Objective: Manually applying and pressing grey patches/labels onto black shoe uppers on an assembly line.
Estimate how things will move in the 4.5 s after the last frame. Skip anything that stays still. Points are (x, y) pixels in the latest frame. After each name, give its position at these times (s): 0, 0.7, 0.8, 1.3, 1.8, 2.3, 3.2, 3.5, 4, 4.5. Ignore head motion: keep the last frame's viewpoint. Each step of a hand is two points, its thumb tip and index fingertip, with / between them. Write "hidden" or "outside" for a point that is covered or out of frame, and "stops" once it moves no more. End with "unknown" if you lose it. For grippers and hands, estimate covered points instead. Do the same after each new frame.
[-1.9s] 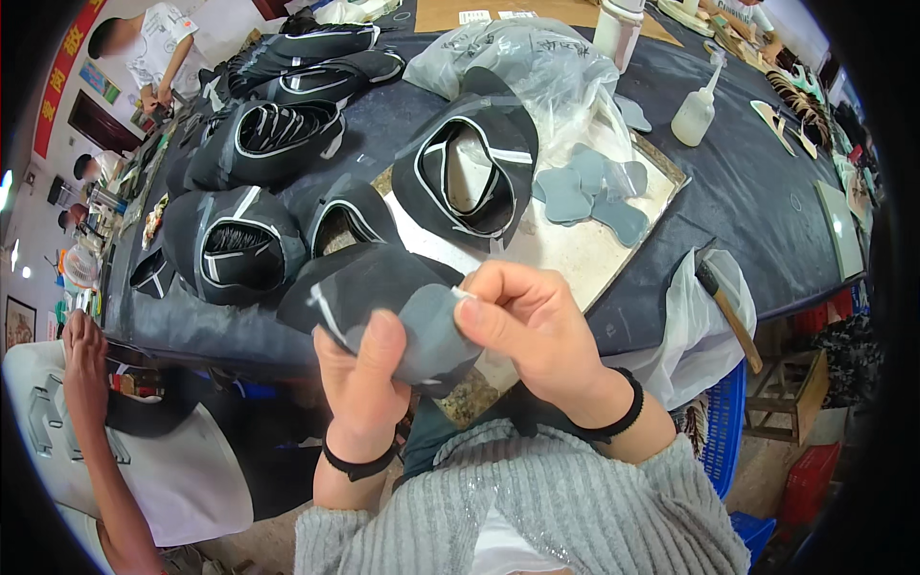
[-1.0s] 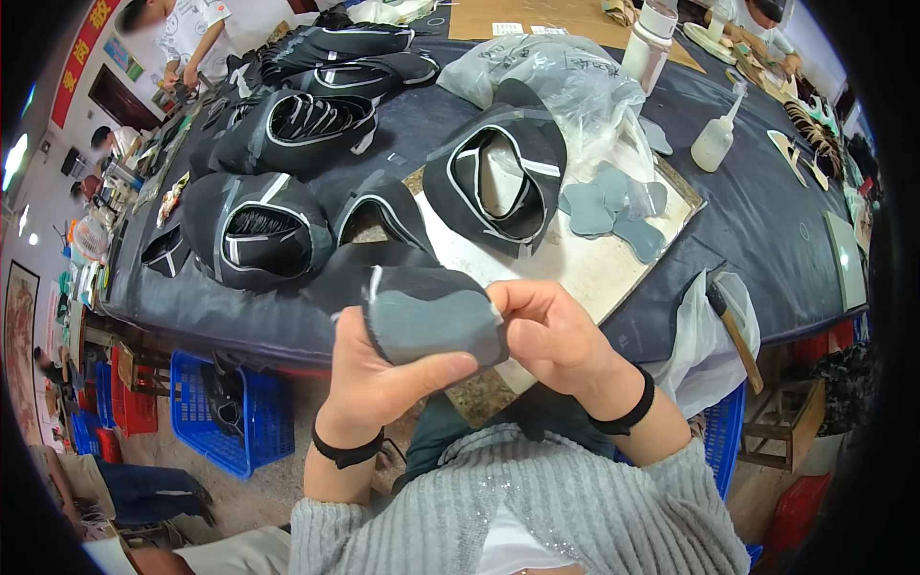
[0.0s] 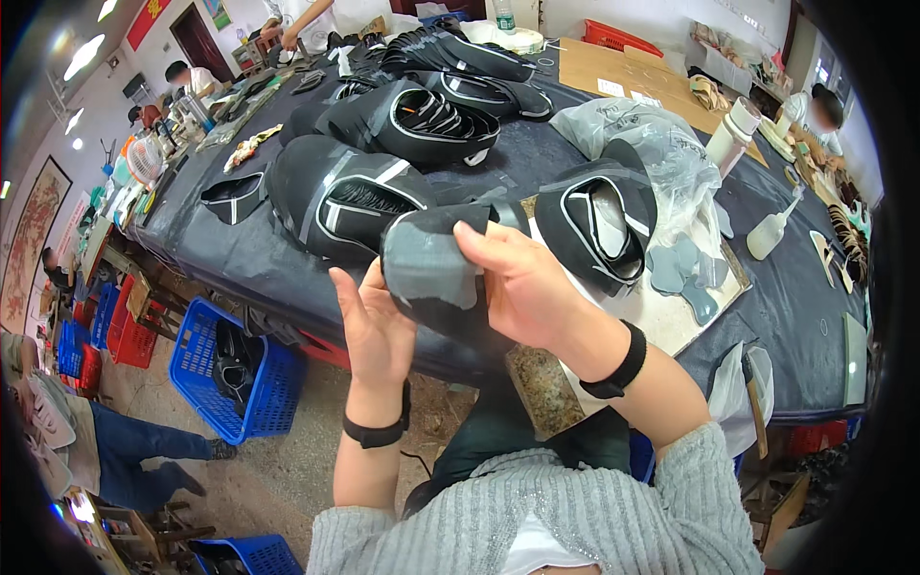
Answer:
black shoe upper: (446, 266) (436, 252) (442, 271) (469, 270) (458, 280) (455, 260) (480, 276) (498, 279) (495, 283) (503, 299)
grey patch: (428, 263) (411, 260) (428, 268) (435, 265) (433, 275) (474, 306) (511, 344) (516, 330) (526, 340) (528, 345)
left hand: (352, 269)/(400, 245) (372, 257)/(404, 241) (383, 251)/(415, 242) (434, 315)/(445, 295) (297, 290)/(334, 272) (431, 308)/(419, 258) (464, 276)/(474, 251) (521, 354)/(518, 306) (530, 372)/(525, 320) (516, 379)/(516, 311)
right hand: (463, 219)/(419, 235) (467, 313)/(454, 305) (471, 324)/(462, 310) (473, 317)/(472, 304) (495, 317)/(491, 306) (556, 272)/(544, 290) (531, 347)/(556, 312) (552, 314)/(561, 316) (551, 309)/(548, 317) (563, 324)/(553, 293)

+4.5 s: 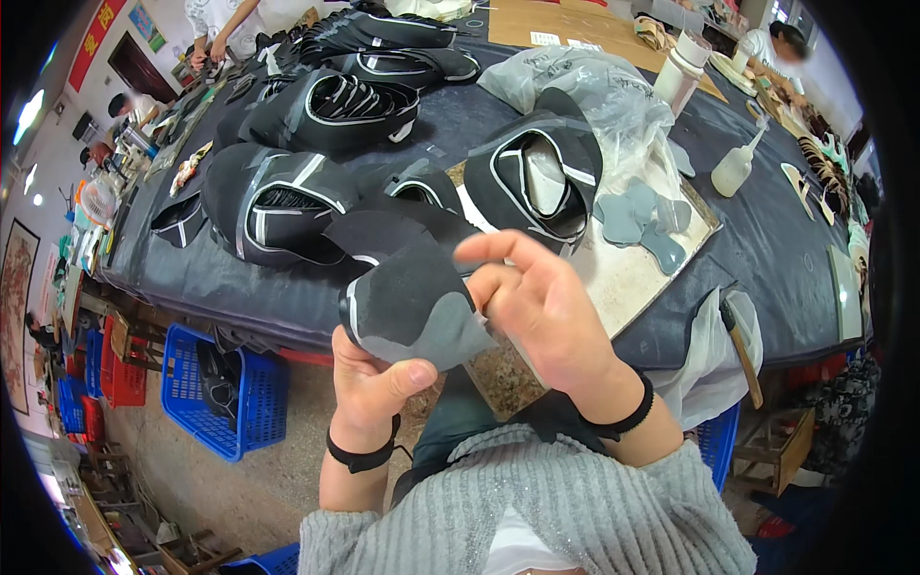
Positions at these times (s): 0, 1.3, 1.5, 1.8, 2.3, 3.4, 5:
black shoe upper: (407, 285) (401, 276) (386, 274) (402, 274) (403, 277) (445, 222) (304, 238)
grey patch: (443, 332) (418, 309) (407, 305) (415, 304) (425, 316) (454, 262) (376, 266)
left hand: (431, 372)/(429, 295) (345, 280)/(384, 256) (333, 276)/(372, 253) (333, 274)/(374, 252) (345, 284)/(391, 250) (283, 291)/(350, 321) (344, 247)/(329, 229)
right hand: (478, 305)/(469, 270) (460, 333)/(472, 301) (474, 357)/(477, 337) (467, 333)/(476, 309) (486, 330)/(484, 292) (523, 206)/(470, 167) (320, 171)/(326, 193)

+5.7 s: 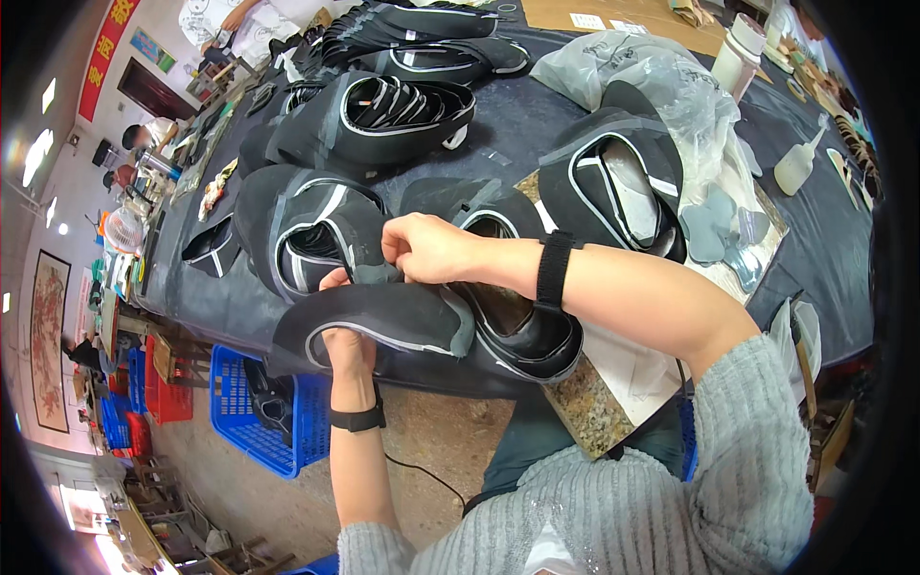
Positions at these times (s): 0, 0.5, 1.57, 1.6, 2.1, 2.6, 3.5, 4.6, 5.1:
black shoe upper: (377, 316) (375, 315) (350, 230) (351, 218) (307, 218) (362, 227) stops
stack of nested black shoe uppers: (309, 230) (309, 230) (364, 238) (363, 227) (320, 222) (364, 230) stops
grey patch: hidden hidden hidden hidden hidden hidden (763, 253) (760, 298) (758, 309)
black shoe upper: (611, 180) (611, 180) (611, 180) (611, 180) (611, 180) (611, 180) (611, 180) (627, 218) (639, 217)
left hand: (351, 288)/(344, 271) (351, 286)/(348, 265) (285, 235)/(277, 234) (278, 219)/(270, 215) (409, 265)/(384, 219) (371, 284)/(356, 243) (744, 285)/(734, 292) (701, 328)/(713, 283) (714, 343)/(745, 300)
right hand: (405, 260)/(393, 259) (375, 242)/(396, 239) (385, 230)/(405, 177) (379, 220)/(404, 169) (348, 182)/(380, 178) (791, 154)/(764, 125) (773, 271)/(770, 273) (757, 307)/(751, 293) (749, 319)/(749, 312)

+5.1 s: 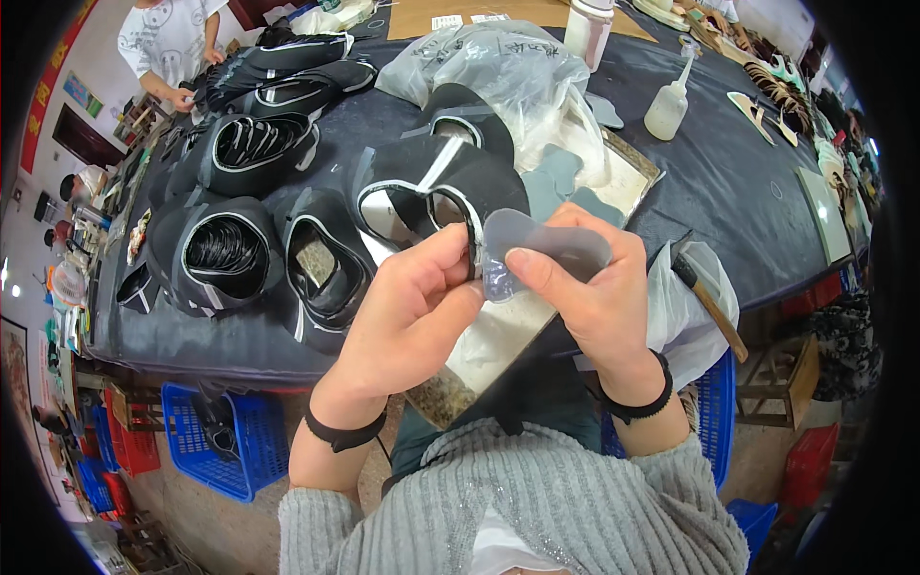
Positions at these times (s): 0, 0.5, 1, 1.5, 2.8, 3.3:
grey patch: (535, 249) (526, 247) (501, 240) (494, 251) (494, 223) (490, 213)
black shoe upper: (443, 194) (442, 194) (446, 189) (463, 185) (430, 217) (445, 203)
left hand: (478, 292)/(511, 242) (475, 287)/(505, 248) (462, 241)/(483, 235) (450, 249)/(477, 232) (480, 272)/(490, 209) (506, 257)/(505, 216)
right hand: (516, 260)/(528, 255) (508, 257)/(521, 254) (542, 231)/(548, 243) (541, 239)/(554, 258) (528, 263)/(529, 250) (525, 241)/(526, 235)

